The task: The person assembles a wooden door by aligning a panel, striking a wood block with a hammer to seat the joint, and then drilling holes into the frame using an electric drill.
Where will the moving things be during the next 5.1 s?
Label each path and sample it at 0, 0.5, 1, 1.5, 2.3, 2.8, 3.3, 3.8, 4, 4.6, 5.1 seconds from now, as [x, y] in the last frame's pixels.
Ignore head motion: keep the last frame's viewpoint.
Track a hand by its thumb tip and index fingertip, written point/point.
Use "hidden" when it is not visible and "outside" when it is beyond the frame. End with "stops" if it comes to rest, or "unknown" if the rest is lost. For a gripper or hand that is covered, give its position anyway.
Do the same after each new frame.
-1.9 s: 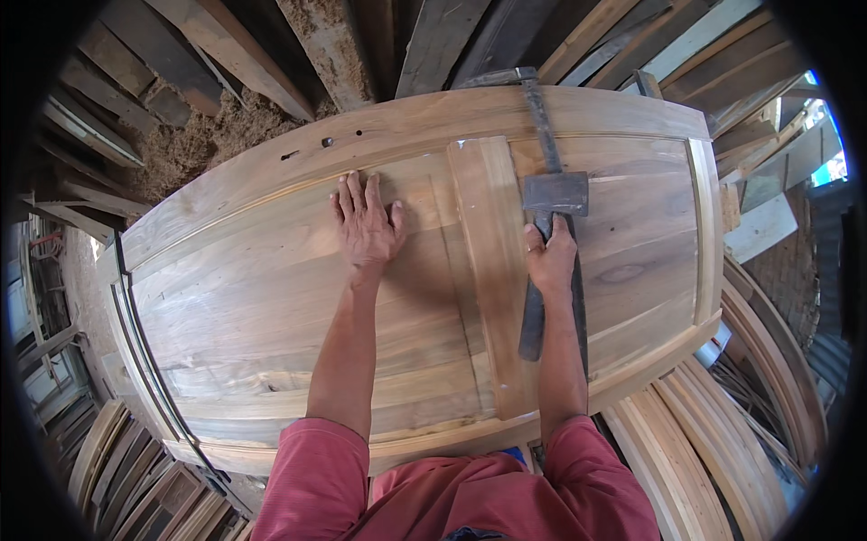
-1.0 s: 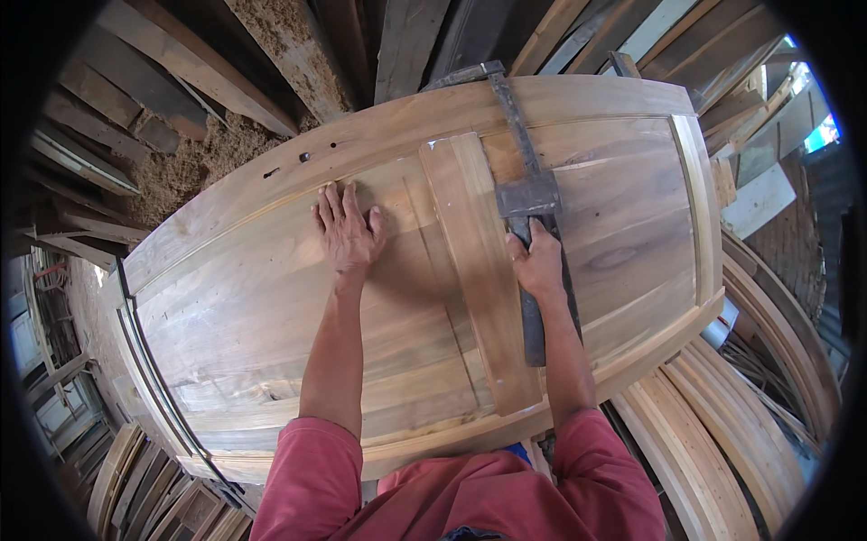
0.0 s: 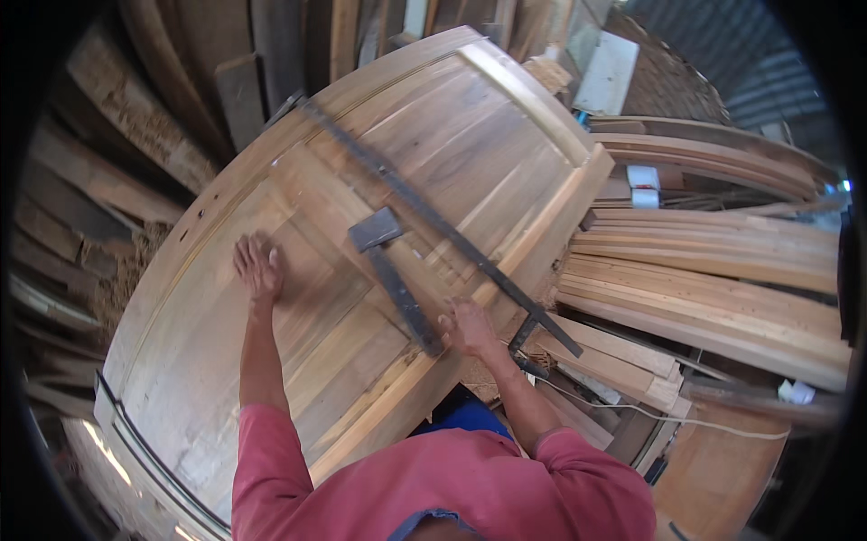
left hand: [272, 251]/[249, 235] [299, 314]/[277, 293] [323, 353]/[289, 344] [339, 361]/[315, 345] [372, 449]/[346, 437] [376, 451]/[350, 438] [364, 456]/[338, 443] [398, 411]/[375, 391] [396, 399]/[371, 379] [411, 374]/[383, 371] [445, 335]/[414, 335]
right hand: [445, 317]/[451, 299] [478, 370]/[482, 354] [520, 395]/[517, 392] [511, 400]/[513, 401] [462, 411]/[465, 414] [452, 415]/[455, 419] [469, 418]/[467, 415] [521, 416]/[519, 415] [506, 410]/[505, 410] [592, 342]/[593, 343] [583, 319]/[584, 322]

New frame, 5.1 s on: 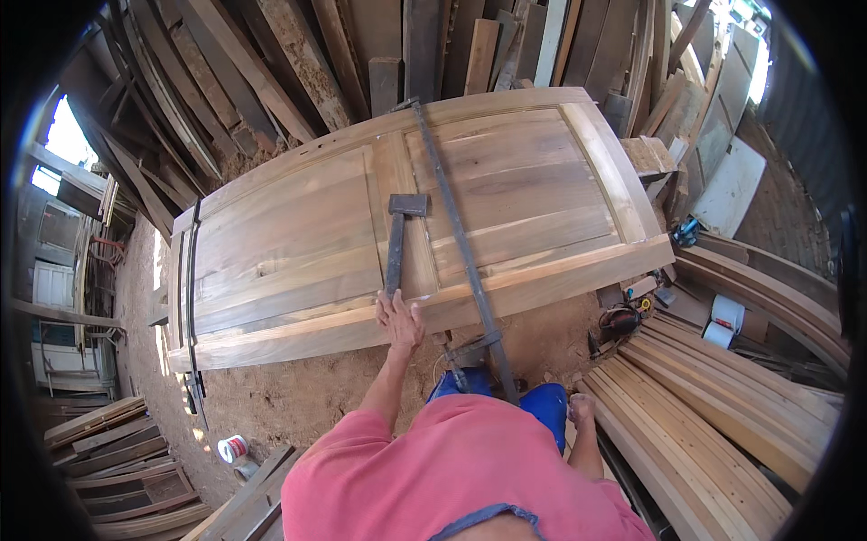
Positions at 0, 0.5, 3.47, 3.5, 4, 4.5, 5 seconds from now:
short pale wood block: hidden hidden [557, 369] [547, 372] [487, 313] [455, 194] [441, 156]
left hand: [416, 307]/[395, 293] [545, 271]/[539, 246] [556, 390]/[558, 342] [551, 392]/[552, 344] [497, 343]/[471, 301] [459, 214]/[452, 176] [443, 170]/[448, 140]
right hand: [570, 397]/[569, 400] [587, 341]/[587, 345] [587, 364]/[585, 350] [577, 367]/[574, 352] [532, 304]/[531, 309] [456, 301]/[466, 297] [395, 274]/[415, 260]

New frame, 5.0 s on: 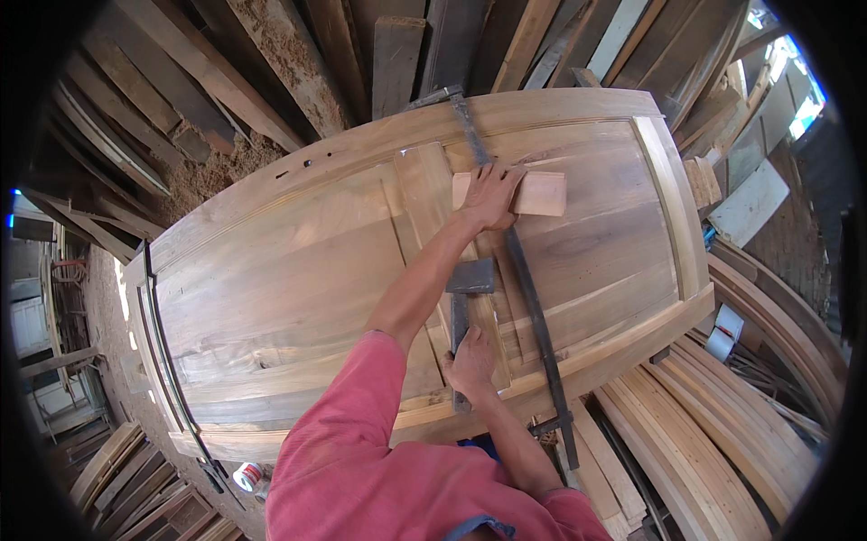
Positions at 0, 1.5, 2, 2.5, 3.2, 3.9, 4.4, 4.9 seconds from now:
dark metal hammer with an axe-like head: [461, 314] [614, 164] [653, 162] [598, 210] [588, 253] [589, 252] [598, 239] [596, 160]
short pale wood block: [509, 192] [503, 161] [501, 160] [501, 160] [416, 269] [496, 143] stops
left hand: [513, 216]/[521, 170] [511, 186]/[505, 139] [511, 185]/[504, 137] [508, 185]/[502, 138] [423, 285]/[439, 239] [507, 163]/[505, 119] [507, 156]/[500, 112] [506, 156]/[500, 113]
right hand: [449, 354]/[472, 332] [596, 191]/[614, 164] [629, 171]/[643, 157] [589, 234]/[595, 208] [576, 272]/[598, 260] [577, 272]/[598, 261] [588, 256]/[591, 252] [596, 180]/[610, 163]

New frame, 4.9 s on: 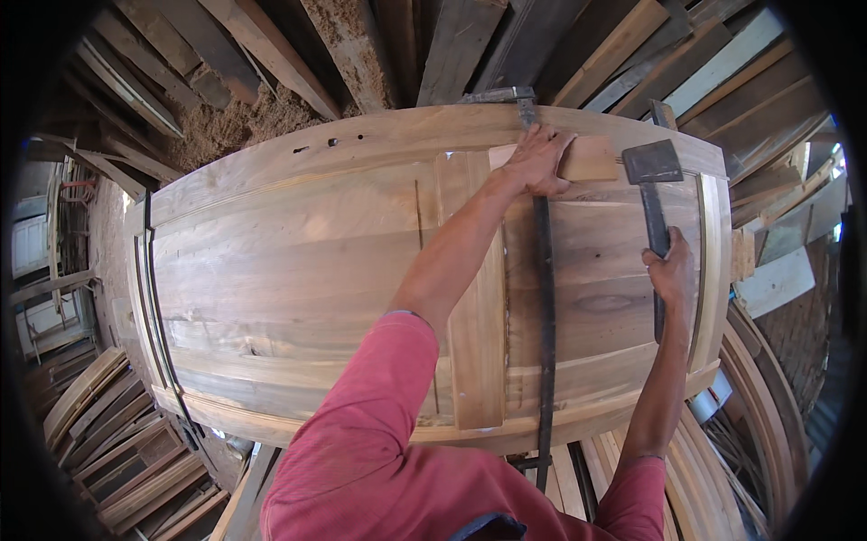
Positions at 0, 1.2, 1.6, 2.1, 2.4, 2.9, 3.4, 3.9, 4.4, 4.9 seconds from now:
dark metal hammer with an axe-like head: [656, 220] [612, 334] [590, 423] [561, 432] [561, 421] [571, 377] [597, 357] [550, 400] [555, 411] [506, 402]
short pale wood block: [554, 160] [325, 249] [325, 249] [344, 261] [488, 309] [490, 296] [490, 296] [485, 299] [467, 342] [283, 371]
left hand: [562, 186]/[567, 135] [401, 306]/[399, 247] [431, 326]/[434, 287] [382, 282]/[363, 233] [517, 340]/[527, 285] [523, 323]/[525, 271] [522, 320]/[525, 268] [522, 322]/[521, 268] [505, 366]/[506, 310] [330, 384]/[283, 353]
right hand: [651, 244]/[669, 228] [602, 335]/[600, 336] [592, 411]/[590, 406] [571, 418]/[565, 418] [569, 406]/[561, 406] [559, 375]/[566, 366] [587, 348]/[590, 349] [541, 395]/[545, 394] [544, 402]/[547, 402] [496, 394]/[499, 395]

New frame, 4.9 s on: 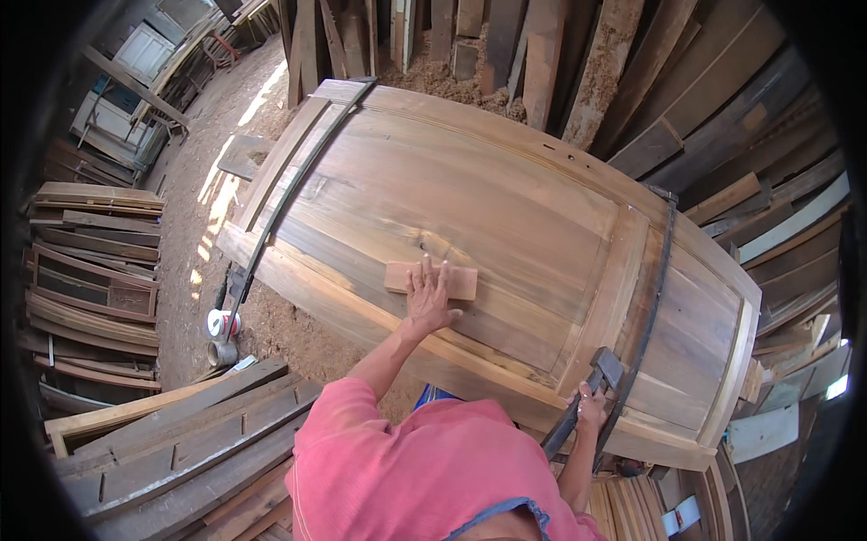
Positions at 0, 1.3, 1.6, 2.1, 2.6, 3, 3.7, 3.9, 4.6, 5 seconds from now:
dark metal hammer with an axe-like head: [587, 392] [512, 371] [513, 372] [489, 368] [480, 364] [482, 367] [486, 359] [485, 357] [433, 293] [299, 315]
short pale wood block: [431, 280] [421, 282] [421, 282] [421, 282] [421, 282] [421, 282] [388, 274] [315, 272] [276, 279] [280, 272]
left hand: [460, 315]/[446, 264] [301, 208]/[283, 197] [305, 214]/[282, 194] [304, 211]/[283, 191] [299, 210]/[280, 189] [323, 226]/[312, 199] [379, 292]/[383, 255] [314, 302]/[303, 262] [279, 306]/[267, 268] [284, 301]/[271, 263]
right hand: [584, 381]/[583, 385] [500, 352]/[506, 363] [505, 356]/[511, 364] [495, 348]/[504, 356] [485, 345]/[486, 355] [493, 342]/[494, 353] [494, 336]/[495, 347] [491, 334]/[494, 346] [418, 298]/[432, 294] [300, 331]/[306, 312]

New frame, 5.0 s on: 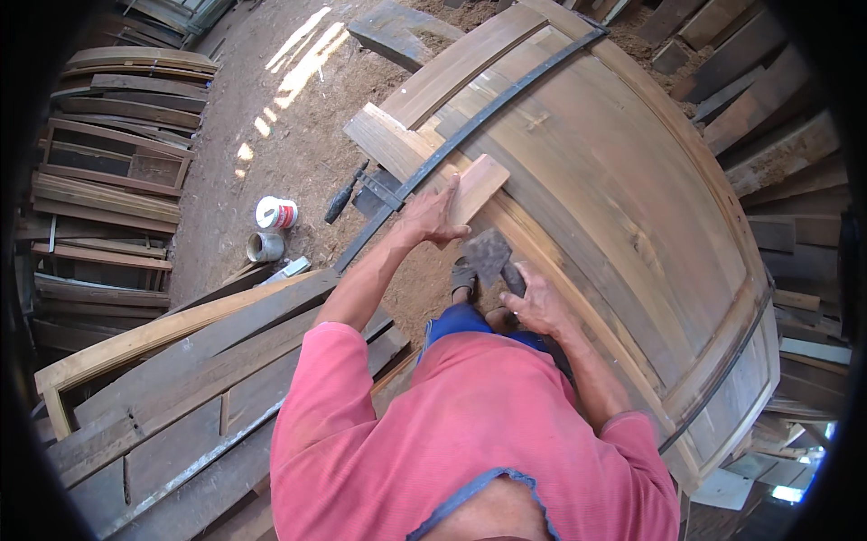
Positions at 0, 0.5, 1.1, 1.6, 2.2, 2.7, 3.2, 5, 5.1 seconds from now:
dark metal hammer with an axe-like head: [507, 273] [455, 296] [422, 286] [422, 292] [439, 304] [508, 397] [556, 401] [504, 430] [498, 432]
short pale wood block: [466, 197] [455, 201] [457, 202] [458, 202] [463, 199] [545, 293] [584, 352] [581, 359] [581, 360]
left hand: [461, 236]/[447, 178] [450, 235]/[442, 178] [452, 238]/[443, 178] [453, 240]/[444, 179] [452, 239]/[448, 178] [527, 329]/[539, 259] [575, 374]/[579, 320] [561, 367]/[584, 384] [560, 366]/[583, 384]
right hand: [507, 296]/[514, 272] [466, 316]/[468, 288] [427, 303]/[433, 282] [429, 310]/[433, 292] [443, 314]/[444, 291] [503, 383]/[502, 387] [557, 401]/[549, 387] [526, 429]/[523, 419] [523, 430]/[520, 420]

